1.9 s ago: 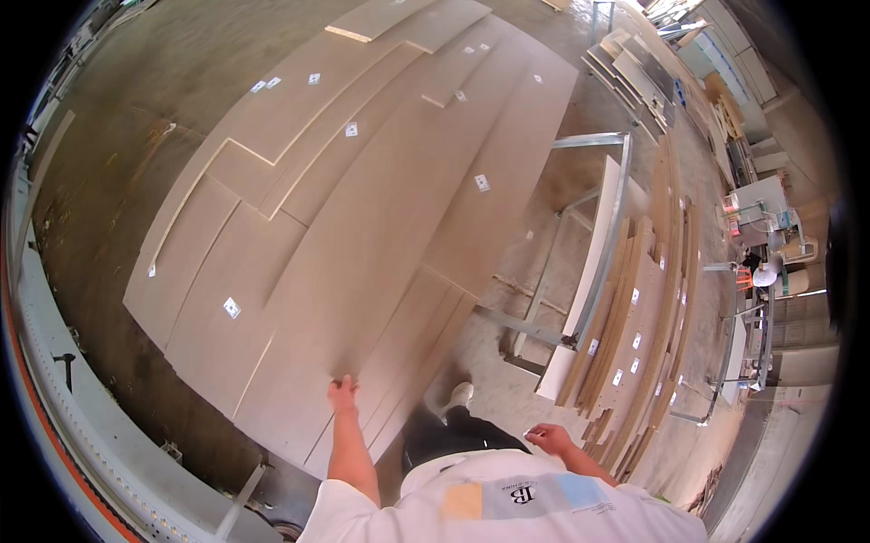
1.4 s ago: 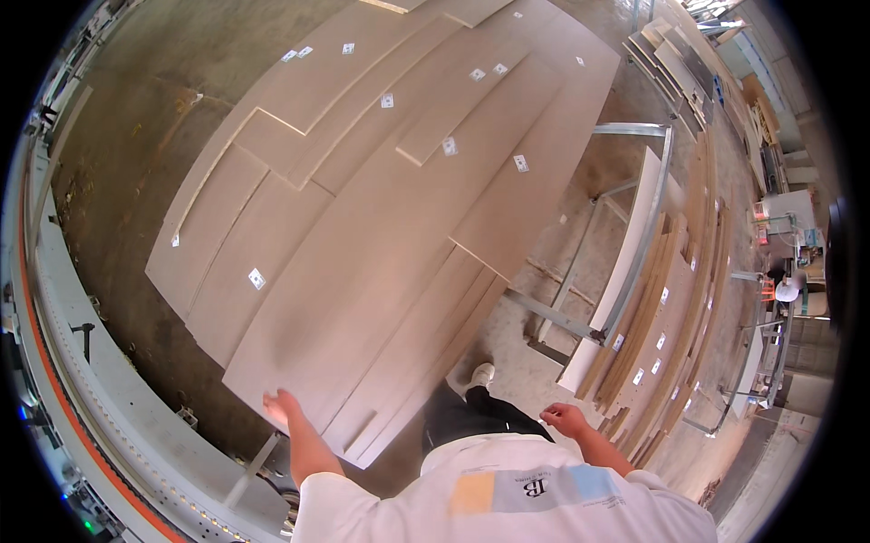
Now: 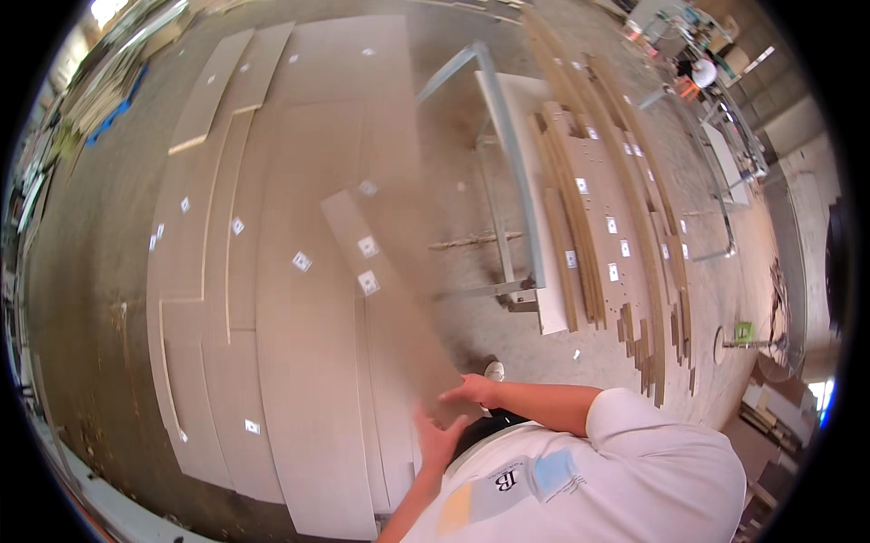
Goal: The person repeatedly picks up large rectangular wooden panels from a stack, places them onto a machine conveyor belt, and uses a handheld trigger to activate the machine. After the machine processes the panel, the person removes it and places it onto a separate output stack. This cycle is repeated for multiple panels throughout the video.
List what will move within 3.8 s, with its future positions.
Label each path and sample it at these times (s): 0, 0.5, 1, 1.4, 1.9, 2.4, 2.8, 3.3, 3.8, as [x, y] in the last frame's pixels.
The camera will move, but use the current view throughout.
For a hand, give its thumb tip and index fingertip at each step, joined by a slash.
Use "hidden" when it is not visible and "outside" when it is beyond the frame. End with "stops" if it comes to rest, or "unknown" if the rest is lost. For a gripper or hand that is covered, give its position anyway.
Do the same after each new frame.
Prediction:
narrow wooden board with two labels: [387, 299] [441, 299] [586, 225] [622, 230] [606, 216] stops
left hand: [461, 416]/[428, 399] [456, 325]/[456, 321] [607, 277]/[595, 269] [636, 270]/[626, 266] [543, 351]/[533, 349] [506, 446]/[499, 437] [525, 462]/[514, 456] [479, 522]/[481, 521] [438, 542]/[436, 537]
right hand: [442, 398]/[438, 390] [496, 389]/[496, 380] [620, 349]/[640, 313] [639, 323]/[649, 302] [617, 297]/[629, 275] [611, 297]/[623, 277] [590, 310]/[591, 293] [525, 421]/[526, 421] [443, 478]/[450, 472]

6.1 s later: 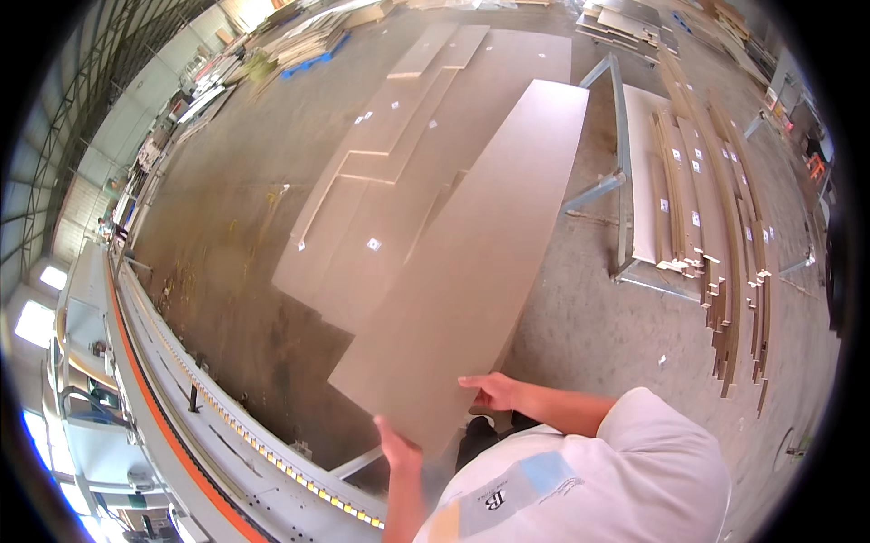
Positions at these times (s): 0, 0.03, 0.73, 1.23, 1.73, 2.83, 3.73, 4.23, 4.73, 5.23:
long wooden panel: [469, 258] [467, 259] [434, 386] [438, 389] [455, 374] [392, 478] [356, 485] [332, 426] [180, 310] [180, 310]
left hand: [386, 418]/[393, 406] [391, 416]/[394, 407] [373, 523]/[379, 519] outside [415, 519]/[390, 522] outside outside [319, 542]/[313, 542] [393, 440]/[392, 437] [379, 361]/[382, 362]
right hand: [462, 381]/[457, 386] [461, 379]/[457, 386] [492, 390]/[489, 398] [495, 395]/[507, 403] [541, 281]/[535, 290] [469, 360]/[471, 371] [420, 361]/[435, 366] [391, 376]/[404, 368] [520, 407]/[530, 402] [536, 395]/[541, 399]

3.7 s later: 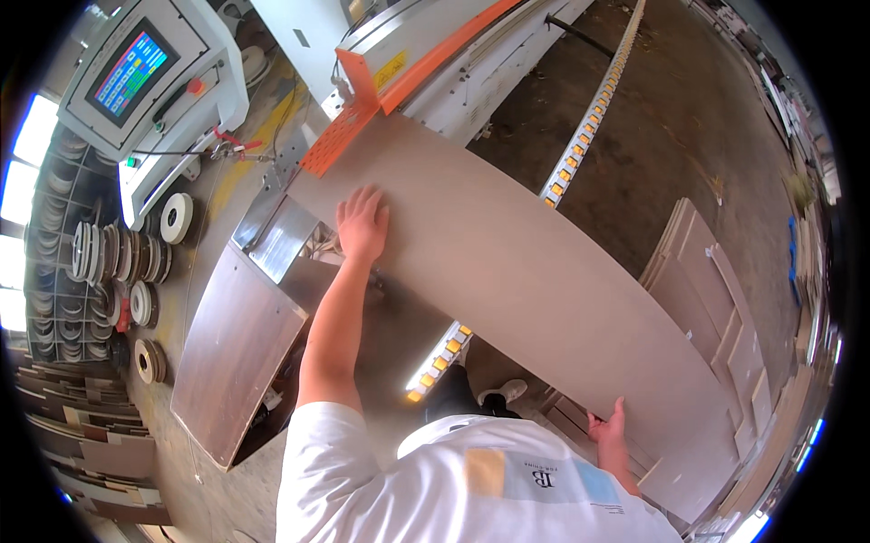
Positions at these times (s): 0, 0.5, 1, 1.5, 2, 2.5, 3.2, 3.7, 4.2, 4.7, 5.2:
long wooden panel: [530, 285] [592, 267] [682, 73] stops
short wooden panel: [685, 323] [685, 323] [685, 323] [685, 323] [675, 331] [666, 323] [685, 373] [672, 369] [600, 326] [486, 328] [429, 284]
left hand: [384, 210]/[378, 192] [425, 176]/[424, 164] [564, 343]/[563, 336] [609, 313]/[606, 313] [630, 304]/[612, 278] [613, 286]/[599, 285] [618, 388]/[605, 388] [655, 364]/[652, 361] [575, 392]/[585, 373] [466, 403]/[471, 399] [340, 341]/[350, 345]
right hand: [623, 395]/[606, 396] [628, 370]/[618, 369] [535, 455]/[524, 451] [531, 461]/[519, 458] [526, 459]/[515, 458] [567, 429]/[558, 430] [630, 411]/[624, 417] [603, 430]/[616, 434] [609, 448]/[601, 440] [588, 404]/[572, 404] [535, 391]/[521, 387]

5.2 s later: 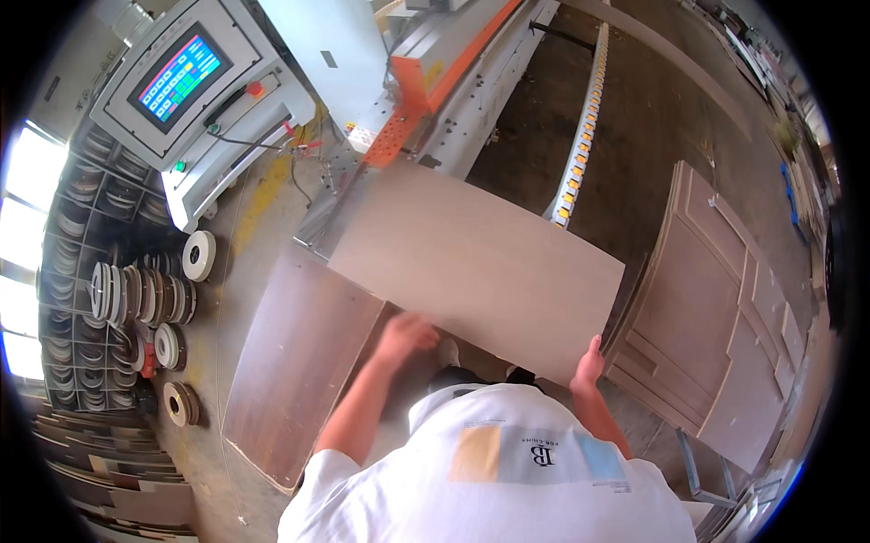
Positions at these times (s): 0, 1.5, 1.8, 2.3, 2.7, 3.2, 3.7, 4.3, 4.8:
short wooden panel: [478, 269] [478, 269] [483, 269] [477, 272] [473, 268] [474, 264] [470, 270] [468, 250] [498, 200]
air blow gun with hose: [290, 141] [334, 288] [468, 395] [414, 430] [298, 383] [407, 368] [373, 357] [383, 349] [435, 357]
left hand: [424, 314]/[431, 318] [342, 303]/[337, 305] [448, 396]/[441, 381] [396, 433]/[389, 415] [305, 391]/[297, 392] [400, 381]/[397, 376] [380, 371]/[377, 372] [391, 365]/[388, 365] [430, 376]/[420, 375]
right hand: [599, 337]/[583, 341] [581, 349]/[567, 350] [590, 351]/[571, 353] [580, 348]/[567, 351] [580, 340]/[568, 347] [586, 341]/[574, 340] [566, 347]/[553, 348] [568, 318]/[555, 317] [581, 257]/[568, 261]

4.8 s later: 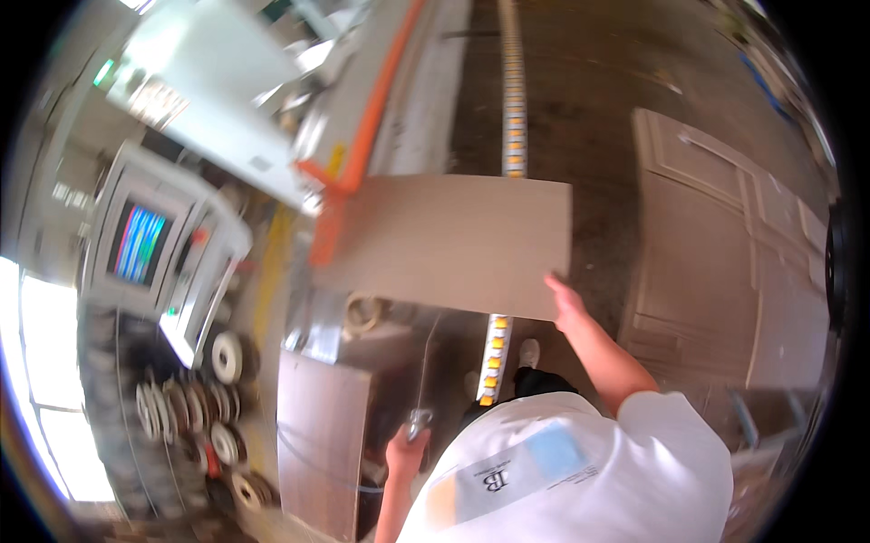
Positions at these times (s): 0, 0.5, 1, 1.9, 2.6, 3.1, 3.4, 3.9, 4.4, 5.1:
short wooden panel: [451, 244] [476, 41] stops
air blow gun with hose: [417, 422] [472, 379] [547, 374] [632, 408] [561, 358] [437, 421] [282, 356] [251, 274] hidden hidden
left hand: [427, 434]/[419, 434] [476, 390]/[466, 377] [537, 388]/[536, 368] [619, 420]/[621, 406] [559, 383]/[550, 363] [432, 433]/[429, 412] [293, 373]/[295, 367] [259, 269]/[258, 273] [407, 286]/[411, 281] [611, 399]/[611, 392]
right hand: [546, 274]/[539, 279] [633, 321]/[627, 322] [566, 480]/[559, 480] [594, 466]/[587, 466] [631, 432]/[624, 433] [616, 351]/[604, 356] [585, 372]/[580, 378] [610, 432]/[607, 434] [589, 468]/[584, 469] [656, 452]/[649, 452]

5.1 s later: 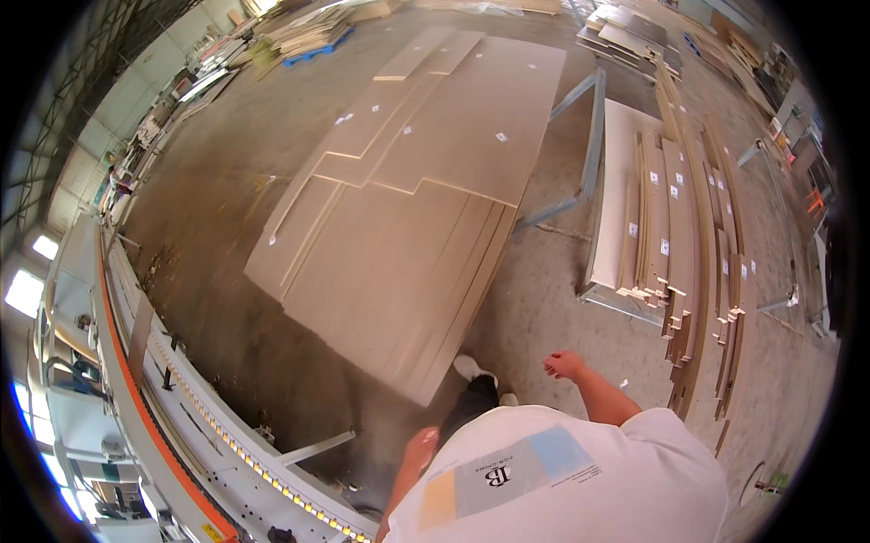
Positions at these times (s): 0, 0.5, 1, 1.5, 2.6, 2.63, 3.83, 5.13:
wide wooden panel: [484, 143] [484, 143] [484, 139] [489, 138] [491, 131] [489, 129] [492, 228] [358, 514]
left hand: [437, 437]/[436, 430] [420, 359]/[422, 358] [450, 353]/[451, 355] [464, 261]/[466, 263] [470, 216]/[480, 222] [469, 217]/[480, 222] [468, 255]/[467, 256] outside/[411, 536]
right hand: [544, 361]/[545, 366] [543, 290]/[548, 298] [518, 209]/[526, 219] [520, 211]/[524, 221] [513, 203]/[515, 211] [512, 201]/[514, 209] [566, 367]/[575, 353] [446, 411]/[453, 414]

